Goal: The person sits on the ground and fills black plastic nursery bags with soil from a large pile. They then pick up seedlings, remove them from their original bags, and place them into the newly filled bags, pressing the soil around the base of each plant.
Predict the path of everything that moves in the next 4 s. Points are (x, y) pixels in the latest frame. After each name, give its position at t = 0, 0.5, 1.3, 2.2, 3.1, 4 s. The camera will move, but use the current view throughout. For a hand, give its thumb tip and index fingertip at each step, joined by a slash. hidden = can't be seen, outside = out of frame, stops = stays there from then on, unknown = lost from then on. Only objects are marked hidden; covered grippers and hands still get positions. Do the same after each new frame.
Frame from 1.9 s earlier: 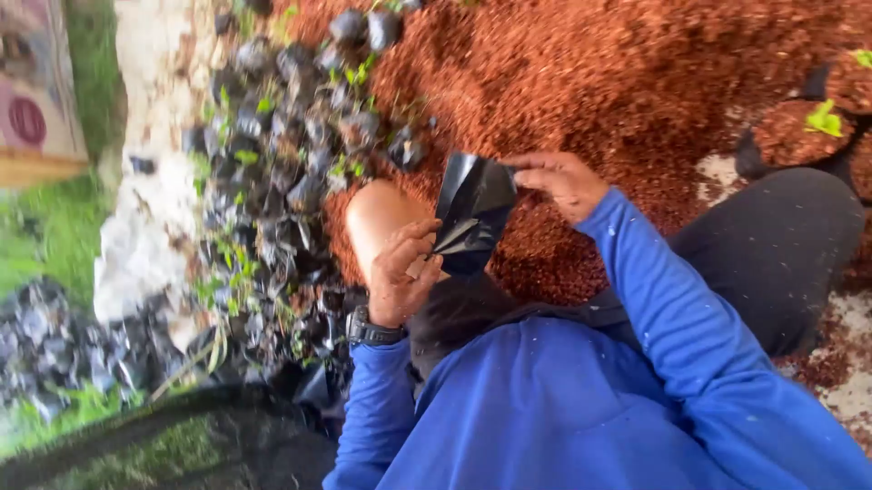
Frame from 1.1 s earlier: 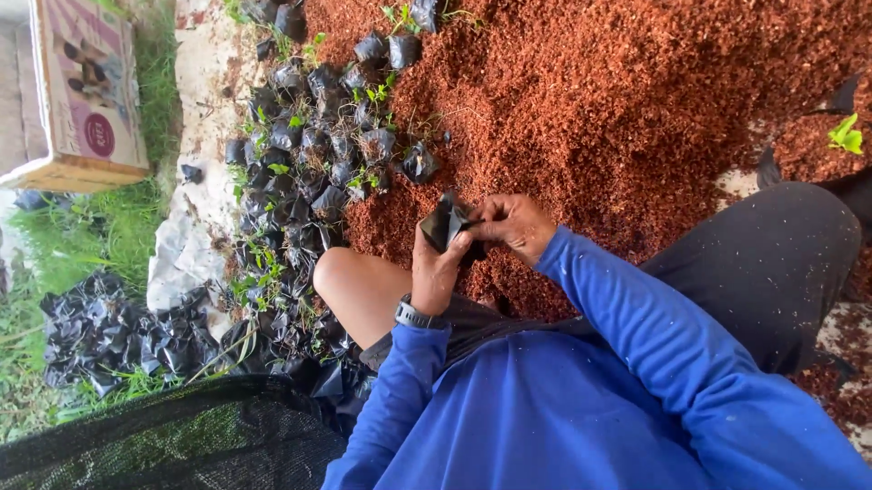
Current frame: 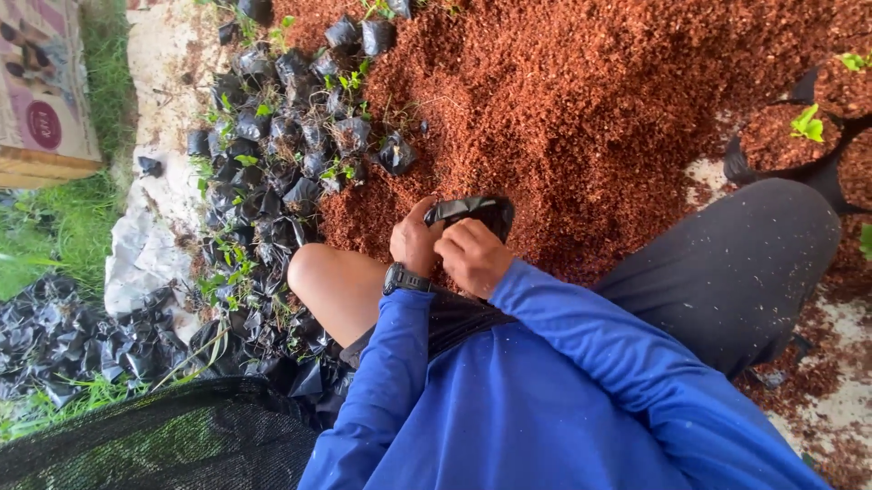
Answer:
large black plastic nursery bag: (473, 218) (490, 229) (510, 231) (516, 215) (509, 207) (528, 228)
left hand: (439, 222)/(432, 201) (455, 243)/(454, 211) (478, 243)/(480, 225) (485, 234)/(462, 192) (491, 199)/(492, 185) (507, 207)/(507, 200)
right hand: (440, 252)/(446, 250) (489, 257)/(506, 252) (504, 242)/(505, 242) (495, 240)/(502, 242) (574, 72)/(579, 55) (525, 212)/(534, 219)

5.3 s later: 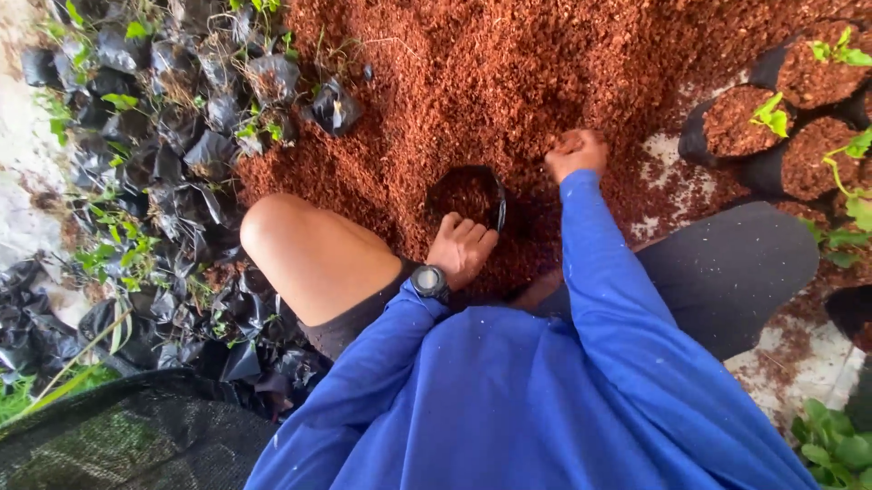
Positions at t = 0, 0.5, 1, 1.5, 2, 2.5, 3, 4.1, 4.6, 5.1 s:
large black plastic nursery bag: (466, 200) (469, 206) (467, 214) (467, 205) (471, 193) (487, 189) (481, 196) (472, 185) (477, 193) (475, 202)
left hand: (493, 241)/(488, 238) (485, 232)/(475, 205) (449, 205)/(427, 173) (441, 198)/(441, 190) (434, 202)/(433, 184) (495, 206)/(504, 204) (476, 208)/(475, 214) (444, 201)/(448, 188) (470, 212)/(473, 208) (465, 239)/(459, 226)
right hand: (564, 143)/(578, 133) (564, 171)/(609, 156) (519, 201)/(515, 167) (444, 204)/(468, 193) (469, 220)/(463, 197) (497, 231)/(499, 227) (545, 195)/(546, 191) (466, 220)/(459, 200) (490, 235)/(489, 231) (491, 227)/(495, 225)

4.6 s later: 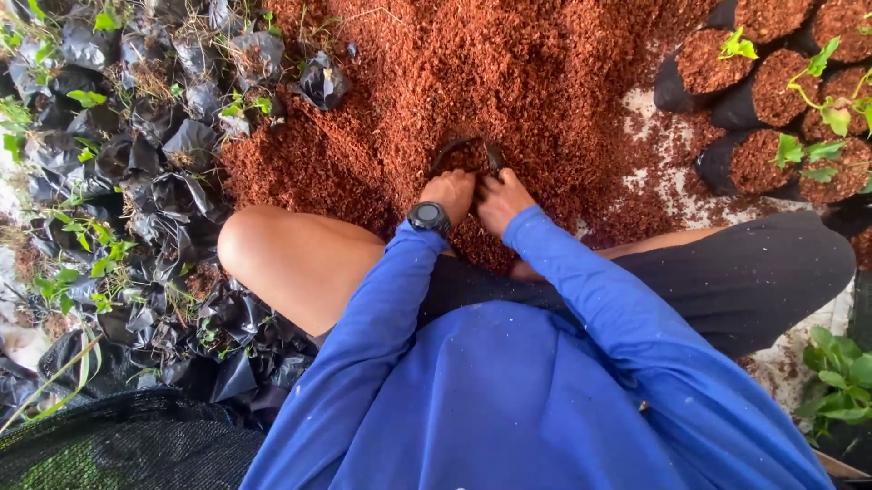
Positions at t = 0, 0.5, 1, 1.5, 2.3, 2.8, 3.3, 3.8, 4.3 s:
large black plastic nursery bag: (467, 166) (467, 173) (487, 166) (439, 162) stops
green seedling with root ball: hidden hidden hidden (48, 208) (48, 208) (48, 208) (28, 192) (15, 181) (40, 128)
small black plastic seedling bag: hidden hidden hidden (60, 204) (60, 204) (60, 204) (42, 184) (25, 179) (55, 137)
left hand: (463, 186)/(466, 183) (463, 213)/(455, 201) (224, 205)/(187, 186) (209, 304)/(184, 301) (258, 281)/(254, 277) (135, 215)/(127, 213) (73, 205)/(48, 202) (5, 189)/outside (42, 160)/(29, 153)
right hand: (488, 204)/(486, 201) (490, 194)/(493, 192) (502, 191)/(504, 190) (564, 166)/(565, 150) (582, 179)/(575, 155) (569, 174)/(563, 155) (587, 109)/(587, 102) (590, 128)/(589, 120) (553, 101)/(548, 87)

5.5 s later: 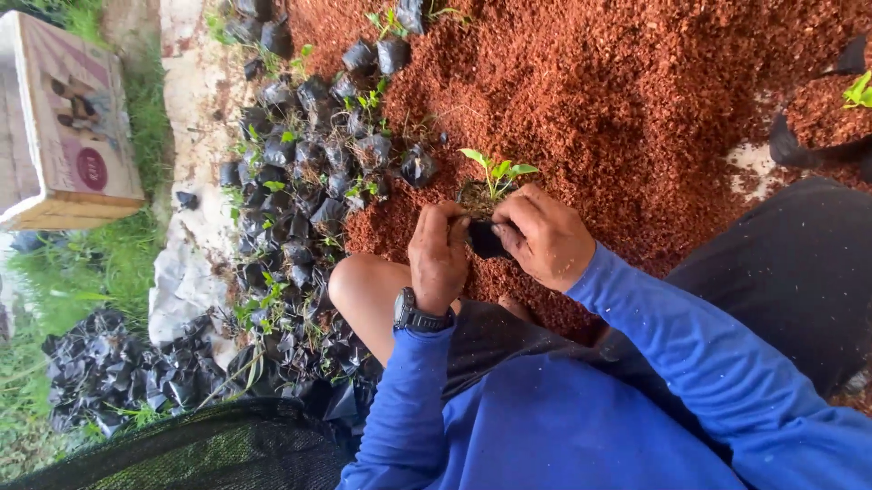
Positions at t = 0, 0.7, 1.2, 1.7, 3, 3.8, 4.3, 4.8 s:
green seedling with root ball: (488, 199) (474, 198) (443, 200) (503, 182) (532, 202) (441, 194) (426, 176) (451, 189)
small black plastic seedling bag: (486, 233) (474, 230) (484, 245) (453, 204) hidden hidden hidden hidden
left hand: (465, 215)/(463, 211) (473, 208)/(468, 211) (414, 186)/(444, 180) (464, 185)/(463, 159) (422, 233)/(427, 198) (423, 172)/(444, 165) (415, 165)/(435, 146) (457, 170)/(473, 156)
right hand: (500, 223)/(500, 220) (496, 241)/(489, 238) (507, 274)/(495, 269) (499, 221)/(520, 156) (514, 246)/(507, 169) (547, 257)/(551, 221) (554, 248)/(555, 234) (545, 178)/(569, 132)

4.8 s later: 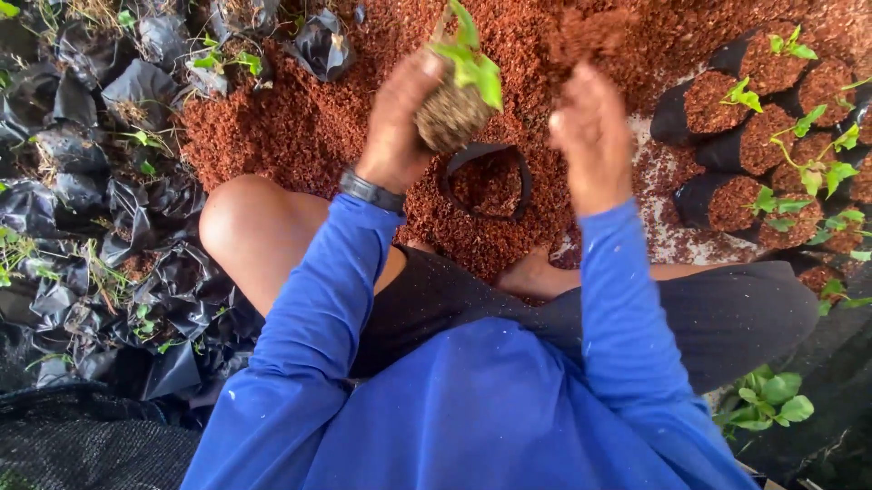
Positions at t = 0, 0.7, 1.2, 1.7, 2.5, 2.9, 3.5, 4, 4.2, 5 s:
large black plastic nursery bag: (486, 182) (486, 182) (486, 182) (486, 182) (486, 182) (478, 166) (484, 166) (514, 159) (513, 160) (516, 166)
green seedling with root ball: (456, 105) (591, 136) (674, 162) (695, 149) (671, 174) (505, 156) (504, 172) (513, 167) stops
left hand: (439, 75)/(447, 58) (549, 97)/(572, 85) (663, 87)/(659, 94) (651, 121)/(660, 95) (547, 132)/(545, 62) (446, 156)/(438, 150) (452, 163)/(444, 157) (483, 173)/(501, 142) (481, 178)/(499, 148) (478, 177)/(491, 156)
right hand: (553, 114)/(584, 60) (635, 128)/(587, 95) (588, 168)/(641, 119) (625, 162)/(720, 105) (674, 160)/(647, 133) (472, 181)/(491, 142) (487, 197)/(486, 145) (495, 188)/(511, 149) (493, 195)/(511, 149) (510, 215)/(505, 183)

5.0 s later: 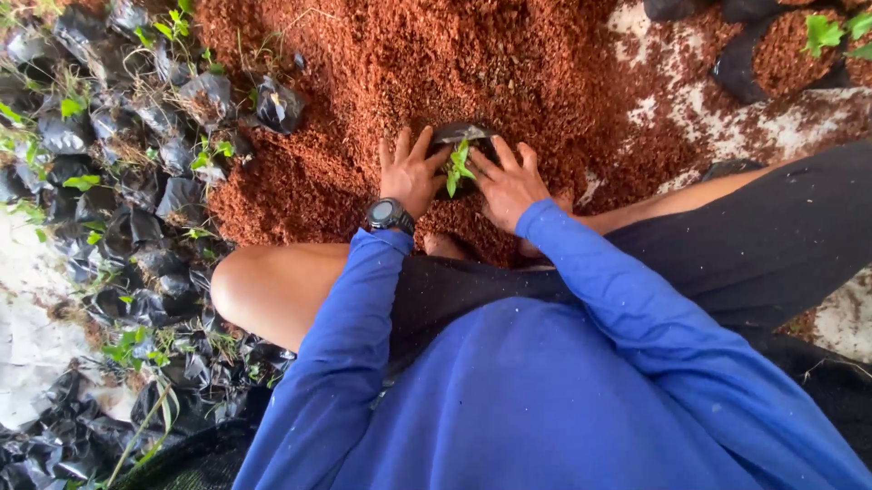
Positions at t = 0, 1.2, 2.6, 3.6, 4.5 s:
large black plastic nursery bag: (461, 158) (483, 172) (478, 181) (491, 188) (473, 190)
green seedling with root ball: (459, 166) (480, 172) stops
left hand: (440, 177)/(446, 151) (496, 198)/(489, 195) (481, 192)/(455, 157) (468, 166)/(455, 148) (447, 184)/(432, 161)
right hand: (487, 201)/(472, 170) (565, 120)/(567, 109) (521, 209)/(525, 174) (510, 191)/(508, 175) (531, 166)/(533, 151)

